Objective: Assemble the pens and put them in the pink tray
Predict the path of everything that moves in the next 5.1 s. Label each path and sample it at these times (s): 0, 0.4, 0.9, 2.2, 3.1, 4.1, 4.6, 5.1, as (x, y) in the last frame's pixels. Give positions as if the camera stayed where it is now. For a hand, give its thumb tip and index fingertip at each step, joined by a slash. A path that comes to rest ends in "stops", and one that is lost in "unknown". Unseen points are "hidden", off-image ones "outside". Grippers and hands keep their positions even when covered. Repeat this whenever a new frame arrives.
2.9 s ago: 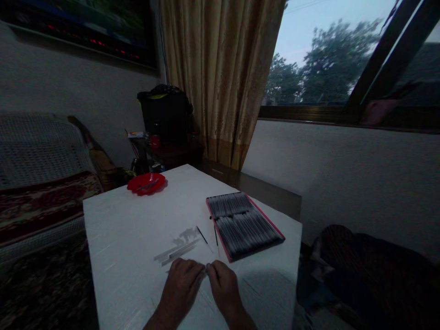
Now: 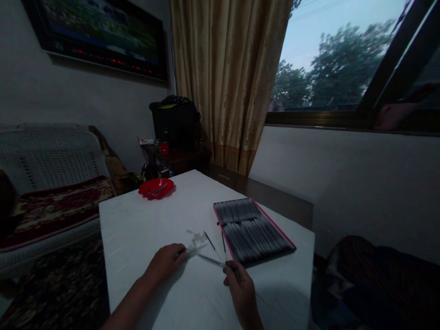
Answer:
clear pen with black refill: (214, 261) (214, 261) (212, 261) (217, 264) (207, 284) (259, 240) hidden hidden
left hand: (186, 254)/(186, 257) (185, 257)/(188, 258) (192, 258)/(192, 258) (199, 256)/(199, 256) (198, 278)/(200, 282) (197, 262)/(197, 263) (190, 256)/(191, 259) (175, 247)/(178, 255)
right hand: (226, 266)/(225, 265) (226, 266)/(225, 265) (225, 268)/(224, 267) (235, 269)/(233, 269) (221, 289)/(215, 292) (259, 241)/(256, 237) (247, 238)/(244, 238) (219, 257)/(211, 246)

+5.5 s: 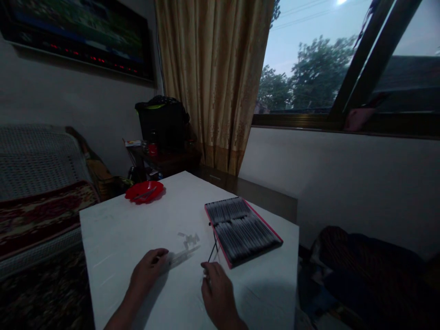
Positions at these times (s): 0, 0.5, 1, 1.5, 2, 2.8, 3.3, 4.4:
black ink refill: (212, 253) (206, 259) (208, 260) (208, 277) (204, 280) hidden hidden hidden
clear pen barrel: hidden hidden (179, 252) (174, 258) (172, 268) (170, 280) (163, 276) (169, 275)
left hand: (167, 256)/(168, 255) (173, 262)/(180, 258) (184, 272)/(185, 271) (185, 265)/(183, 262) (184, 275)/(183, 270) (189, 282)/(186, 278) (177, 278)/(177, 271) (182, 278)/(182, 272)
right hand: (208, 279)/(200, 268) (209, 272)/(202, 263) (214, 270)/(208, 262) (223, 285)/(220, 280) (221, 288)/(217, 284) (191, 289)/(190, 270) (196, 254)/(194, 244) (197, 278)/(192, 280)

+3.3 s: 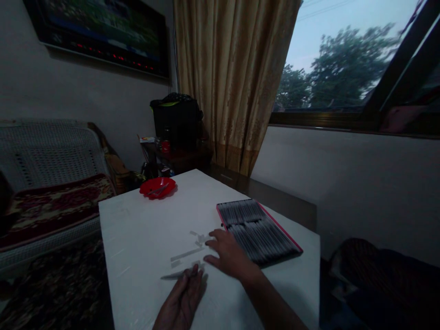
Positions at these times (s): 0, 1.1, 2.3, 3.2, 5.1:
clear pen barrel: (177, 274) (183, 274) (187, 274) (188, 274) hidden
left hand: (190, 277)/(190, 270) (196, 279)/(195, 272) (200, 280)/(201, 277) (204, 283)/(204, 281) unknown
right hand: (209, 255)/(207, 244) (211, 280)/(206, 281) (210, 285)/(204, 283) (210, 284)/(207, 295) unknown

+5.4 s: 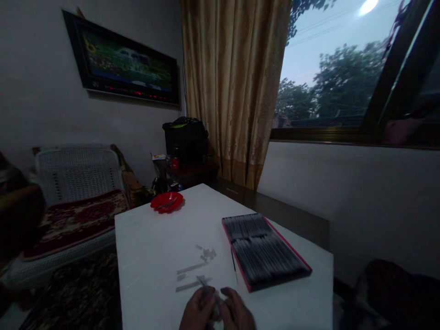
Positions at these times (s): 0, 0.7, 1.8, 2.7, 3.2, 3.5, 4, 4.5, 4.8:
clear pen barrel: (210, 291) (223, 280) (217, 290) (214, 295) (216, 294) (228, 277) (265, 249) hidden hidden
clear pen barrel: (191, 285) (191, 285) (191, 285) (191, 285) (191, 285) (191, 285) (207, 286) (205, 263) (199, 257)
clear pen cap: (181, 278) hidden (197, 274) (207, 284) (210, 287) (222, 265) hidden hidden hidden
left hand: (216, 293)/(215, 291) (199, 277)/(202, 276) (200, 275)/(198, 271) (210, 282)/(207, 285) (211, 279)/(209, 285) (206, 297)/(205, 283) (199, 291)/(199, 292) (196, 271)/(197, 267) (191, 264)/(192, 264)

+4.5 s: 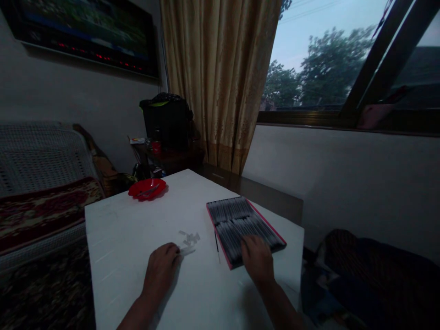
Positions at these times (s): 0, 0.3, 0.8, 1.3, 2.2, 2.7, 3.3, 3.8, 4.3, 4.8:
black ink refill: (217, 243) (217, 243) (216, 242) (211, 254) (195, 284) (195, 283) hidden hidden hidden hidden
clear pen barrel: (184, 252) (178, 248) (176, 245) (175, 245) (171, 263) (172, 264) (185, 280) (183, 276) (173, 265) (159, 261)
left hand: (178, 257)/(179, 253) (173, 251)/(174, 251) (171, 249)/(170, 246) (171, 249)/(172, 249) (166, 258)/(168, 253) (167, 260)/(169, 256) (186, 276)/(186, 276) (183, 276)/(185, 275) (173, 275)/(173, 269) (159, 269)/(163, 268)
right hand: (244, 242)/(241, 239) (241, 268)/(235, 266) (221, 260)/(214, 260) (224, 274)/(215, 270) (212, 296)/(204, 297) (211, 295)/(203, 293) (213, 279)/(207, 267) (203, 273)/(201, 273) (191, 254)/(186, 249) (169, 265)/(164, 266)

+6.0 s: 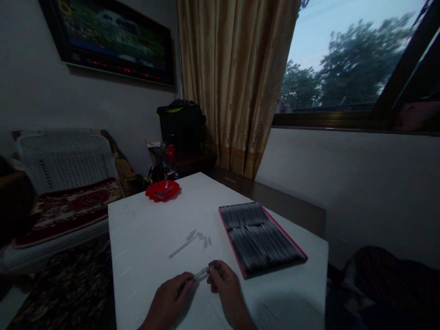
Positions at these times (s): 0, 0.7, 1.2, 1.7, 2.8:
clear pen barrel: (200, 275) (192, 246) (192, 247) (199, 250) (221, 252)
left hand: (193, 280)/(197, 286) (193, 249)/(195, 254) (193, 252)/(195, 248) (203, 258)/(200, 251) (221, 273)/(226, 268)
right hand: (209, 265)/(208, 266) (213, 270)/(209, 267) (218, 274)/(211, 272) (221, 277)/(213, 269) (238, 275)/(232, 268)

